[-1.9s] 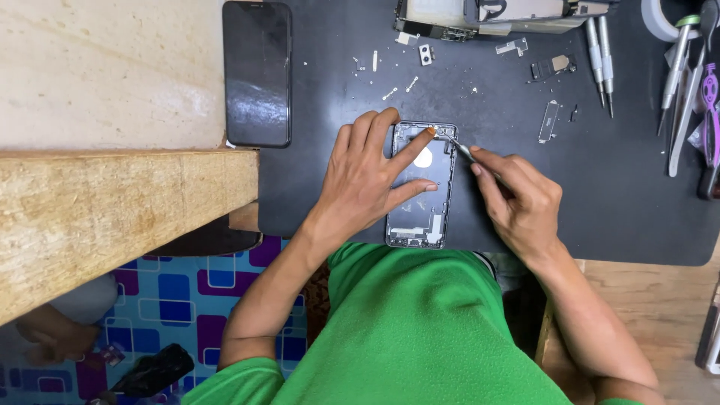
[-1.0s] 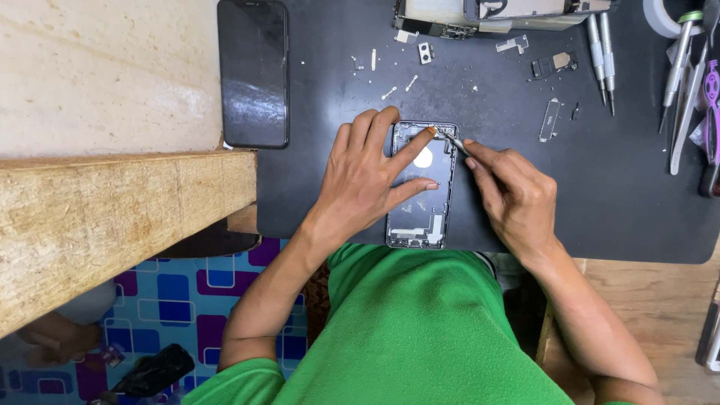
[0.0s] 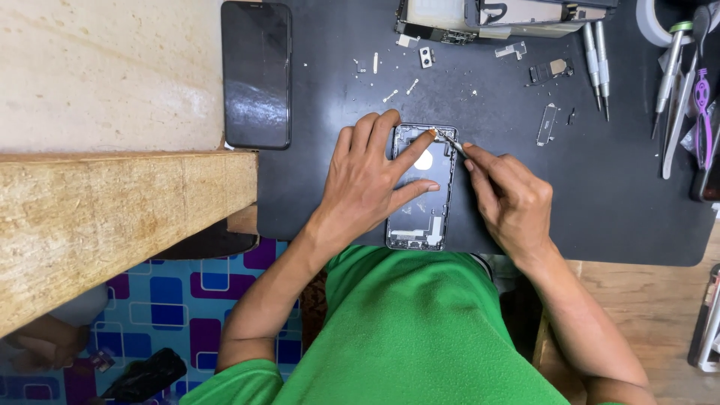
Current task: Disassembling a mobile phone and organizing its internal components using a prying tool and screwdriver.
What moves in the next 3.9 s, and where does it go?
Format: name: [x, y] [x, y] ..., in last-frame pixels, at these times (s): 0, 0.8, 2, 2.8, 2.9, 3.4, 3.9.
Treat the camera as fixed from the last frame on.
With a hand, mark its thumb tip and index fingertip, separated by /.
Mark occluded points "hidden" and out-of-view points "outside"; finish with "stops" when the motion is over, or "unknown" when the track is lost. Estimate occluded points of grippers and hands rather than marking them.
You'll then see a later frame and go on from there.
red-capped silver precision screwdriver: [472, 160] [455, 86] [512, 125] [492, 138] [491, 137] [498, 143] [470, 263]
right hand: [473, 165]/[469, 146] [436, 78]/[434, 75] [516, 124]/[515, 119] [494, 130]/[485, 130] [493, 130]/[485, 130] [504, 139]/[495, 131] [477, 255]/[452, 256]

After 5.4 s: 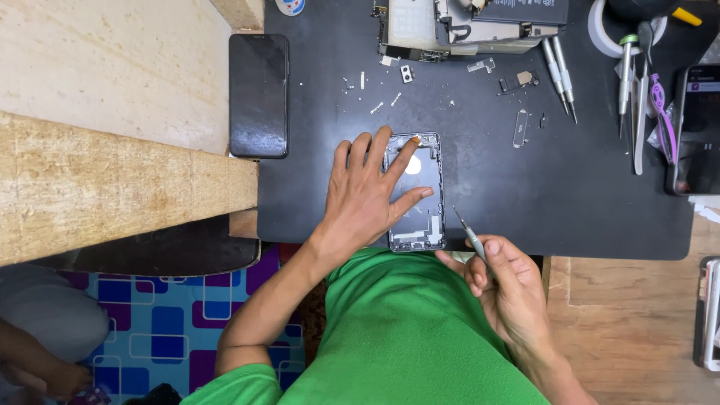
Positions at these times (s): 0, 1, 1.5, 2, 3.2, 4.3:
opened phone rear housing: [415, 192] [448, 178] stops
red-capped silver precision screwdriver: [478, 247] [490, 172] [466, 163] [467, 163] [457, 159] [451, 155]
right hand: [494, 241]/[470, 245] [481, 172]/[480, 158] [456, 154]/[454, 157] [457, 154]/[455, 159] [447, 157]/[446, 150] [439, 151]/[452, 154]

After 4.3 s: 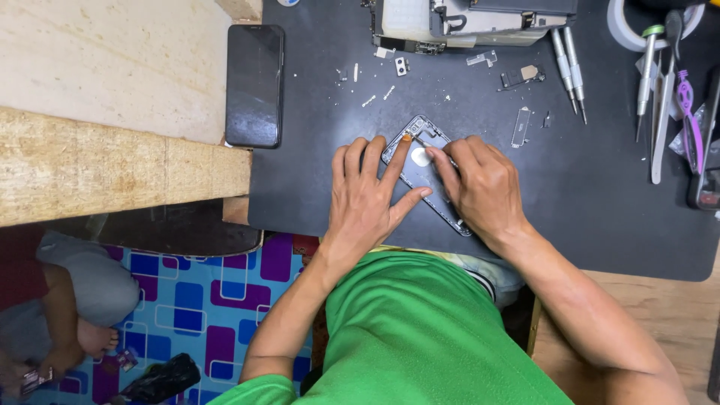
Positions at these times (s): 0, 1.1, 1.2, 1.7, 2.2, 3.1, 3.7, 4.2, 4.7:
red-capped silver precision screwdriver: [443, 156] [416, 92] [415, 91] [426, 91] [471, 118] [468, 120] [476, 126] [536, 82] [470, 73]
left hand: [431, 185]/[409, 139] [423, 183]/[399, 134] [422, 182]/[400, 133] stops
right hand: [431, 152]/[446, 156] [401, 92]/[400, 87] [400, 92]/[399, 88] [410, 89]/[409, 85] [464, 112]/[465, 111] [456, 114]/[455, 113] [466, 122]/[476, 113] [532, 84]/[538, 72] [470, 62]/[463, 64]

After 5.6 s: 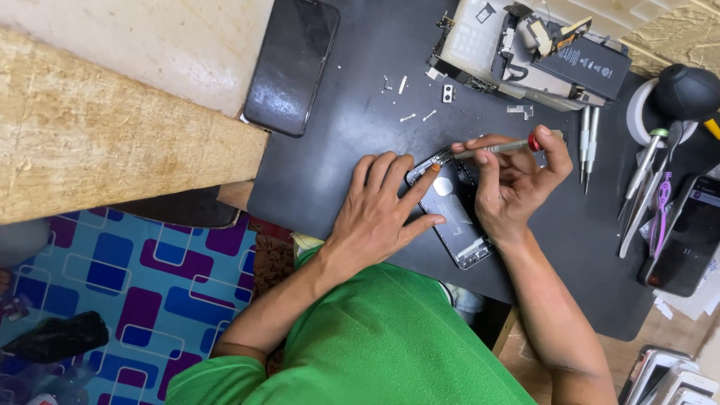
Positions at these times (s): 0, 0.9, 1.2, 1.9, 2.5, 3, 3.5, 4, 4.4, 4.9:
red-capped silver precision screwdriver: [493, 150] [483, 152] [470, 158] [462, 158] [465, 155] [459, 160] [460, 160] [528, 151] [506, 150] [510, 148]
right hand: [479, 150]/[543, 123] [470, 153]/[523, 128] [455, 163]/[500, 142] [445, 163]/[481, 143] [451, 158]/[491, 134] [443, 165]/[474, 149] [446, 164]/[474, 146] [510, 146]/[588, 134] [483, 151]/[554, 131] [486, 149]/[558, 129]

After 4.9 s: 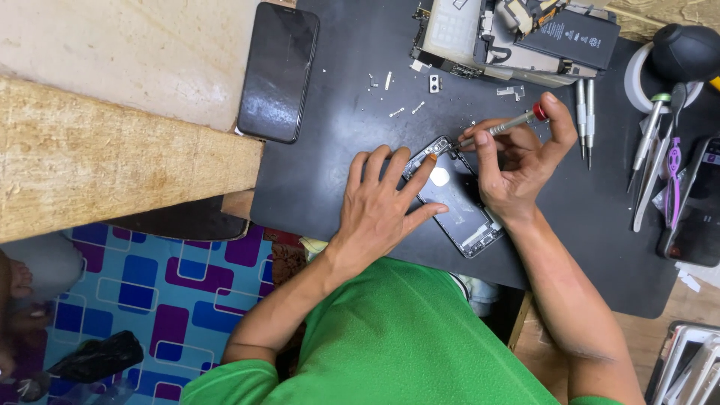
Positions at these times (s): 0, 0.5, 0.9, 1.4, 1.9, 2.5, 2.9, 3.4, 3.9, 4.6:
opened phone rear housing: [453, 196] [457, 198] [456, 200] [455, 199] [466, 205] [468, 213] [463, 210] [461, 204] stops
red-capped silver precision screwdriver: [502, 127] [508, 127] [500, 131] [497, 128] [543, 118] [534, 163] [484, 202] [470, 199] [468, 197] [461, 204]
left hand: [448, 205]/[431, 155] [447, 211]/[432, 154] [449, 209]/[431, 157] [452, 209]/[434, 154] [457, 219]/[440, 154] [458, 224]/[455, 162] [462, 222]/[456, 160] [458, 221]/[454, 158] [458, 224]/[454, 159] [453, 231]/[456, 160]
right hand: [479, 131]/[547, 101] [484, 129]/[557, 99] [478, 135]/[544, 105] [479, 135]/[547, 98] [531, 120]/[628, 82] [534, 179]/[519, 151] [478, 201]/[467, 185] [471, 198]/[459, 176] [464, 196]/[459, 171] [460, 205]/[461, 169]

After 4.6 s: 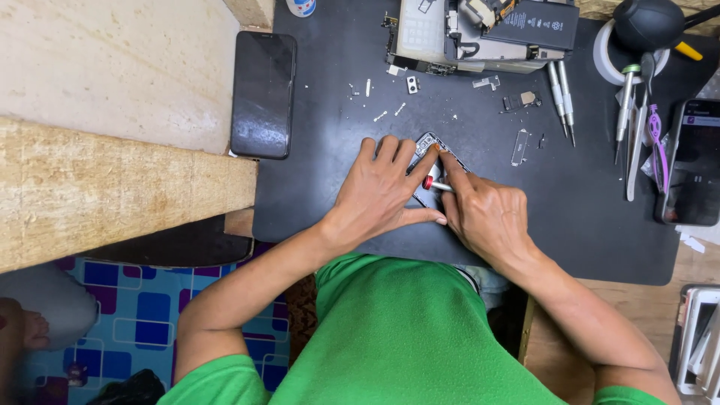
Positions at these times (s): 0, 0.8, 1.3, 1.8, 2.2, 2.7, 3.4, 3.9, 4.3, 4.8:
opened phone rear housing: [443, 189] [452, 190] [454, 192] [451, 194] [438, 189] [419, 181] [431, 169] [431, 167] [429, 166] [420, 165]
red-capped silver precision screwdriver: [449, 188] [490, 205] [500, 220] [491, 217] [479, 200] [508, 166] [589, 125] [593, 122] [587, 124] [587, 124]
left hand: [445, 215]/[436, 146] [448, 221]/[439, 147] [419, 205]/[414, 146] [416, 200]/[408, 162] [408, 207]/[389, 169] [390, 207]/[367, 163] [399, 198]/[377, 156] [397, 198]/[375, 150] [396, 196]/[375, 150] [392, 192]/[371, 148]
right hand: [448, 188]/[443, 154] [475, 197]/[470, 175] [460, 238]/[492, 188] [455, 241]/[488, 187] [457, 232]/[477, 172] [483, 187]/[490, 139] [586, 125]/[590, 117] [588, 125]/[597, 115] [600, 127]/[616, 109] [407, 114]/[410, 111]

